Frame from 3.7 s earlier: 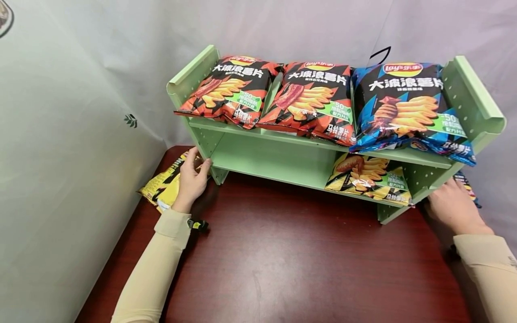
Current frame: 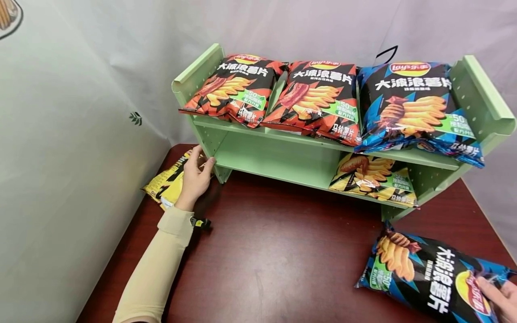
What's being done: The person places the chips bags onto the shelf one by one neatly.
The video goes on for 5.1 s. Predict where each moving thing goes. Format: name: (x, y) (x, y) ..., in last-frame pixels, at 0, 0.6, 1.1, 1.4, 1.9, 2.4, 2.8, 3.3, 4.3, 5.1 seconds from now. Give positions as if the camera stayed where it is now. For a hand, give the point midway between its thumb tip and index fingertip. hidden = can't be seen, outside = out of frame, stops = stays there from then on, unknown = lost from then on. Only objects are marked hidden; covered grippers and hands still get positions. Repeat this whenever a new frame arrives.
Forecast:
blue Lay's chips bag: hidden hidden hidden (303, 252) (300, 245) (301, 244) (300, 245) (300, 244) (298, 243) (294, 236)

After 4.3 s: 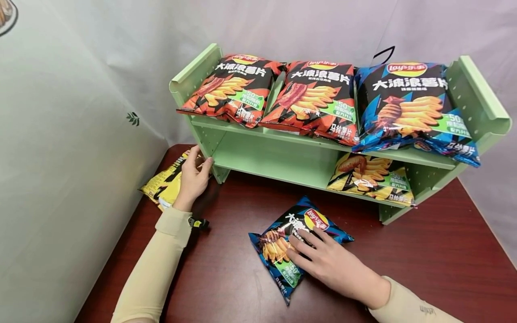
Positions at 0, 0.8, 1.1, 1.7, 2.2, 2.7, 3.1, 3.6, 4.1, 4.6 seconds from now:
blue Lay's chips bag: (296, 243) (292, 236) (292, 234) (292, 233) (292, 231) (291, 229) (289, 232) (275, 250) (272, 225) (285, 187)
right hand: (294, 258) (299, 254) (289, 259) (275, 257) (279, 253) (278, 252) (278, 257) (270, 279) (271, 261) (280, 212)

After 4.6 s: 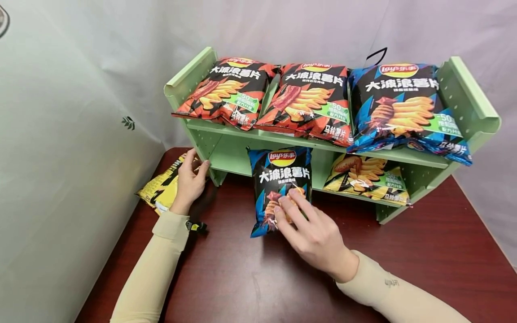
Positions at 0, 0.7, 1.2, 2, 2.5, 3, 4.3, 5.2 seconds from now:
blue Lay's chips bag: (281, 188) (286, 162) (298, 159) (297, 166) stops
right hand: (276, 213) (279, 167) (298, 160) (291, 177) (289, 179) (312, 185) (417, 204) (388, 209)

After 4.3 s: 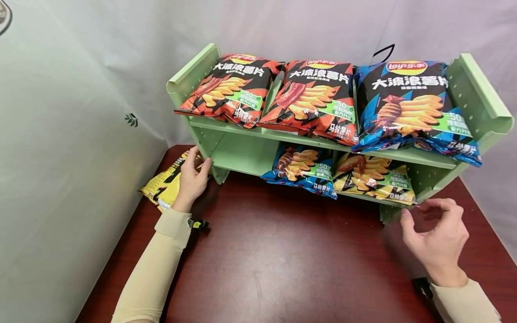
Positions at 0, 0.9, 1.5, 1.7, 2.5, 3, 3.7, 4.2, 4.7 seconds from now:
yellow Lay's chips bag: (170, 183) (170, 183) (170, 183) (170, 183) (179, 179) (178, 179) (176, 176) (173, 189) (175, 209)
left hand: (203, 151) (203, 150) (203, 154) (203, 159) (187, 181) (180, 180) (172, 176) (166, 186) (166, 201)
right hand: (423, 205) (392, 210) stops

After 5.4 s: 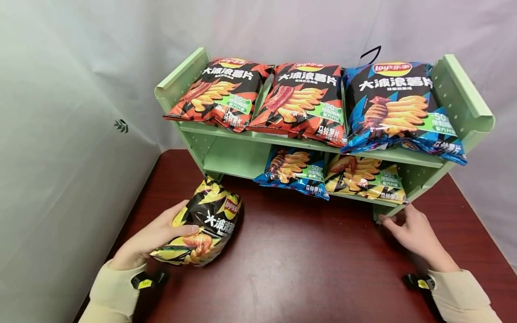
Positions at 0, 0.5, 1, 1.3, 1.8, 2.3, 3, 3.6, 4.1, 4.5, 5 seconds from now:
yellow Lay's chips bag: (204, 224) (234, 235) (242, 233) (246, 231) (244, 233) (244, 233) (243, 232) (240, 230) (237, 228) stops
left hand: (195, 218) (211, 249) unknown

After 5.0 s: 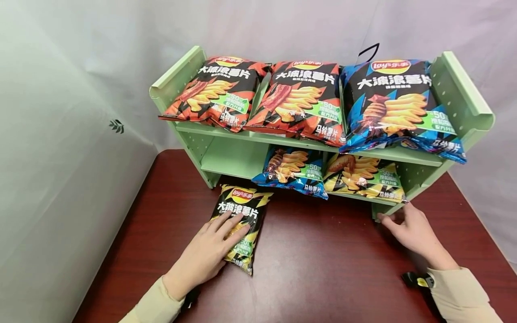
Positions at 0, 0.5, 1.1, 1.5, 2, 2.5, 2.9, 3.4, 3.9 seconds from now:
yellow Lay's chips bag: (233, 225) (232, 223) (226, 221) (221, 225) (202, 227) (193, 205) (208, 190) (218, 168) (227, 157)
left hand: (231, 241) (230, 235) (229, 231) (221, 233) (196, 236) (180, 218) (196, 201) (213, 174) (225, 152)

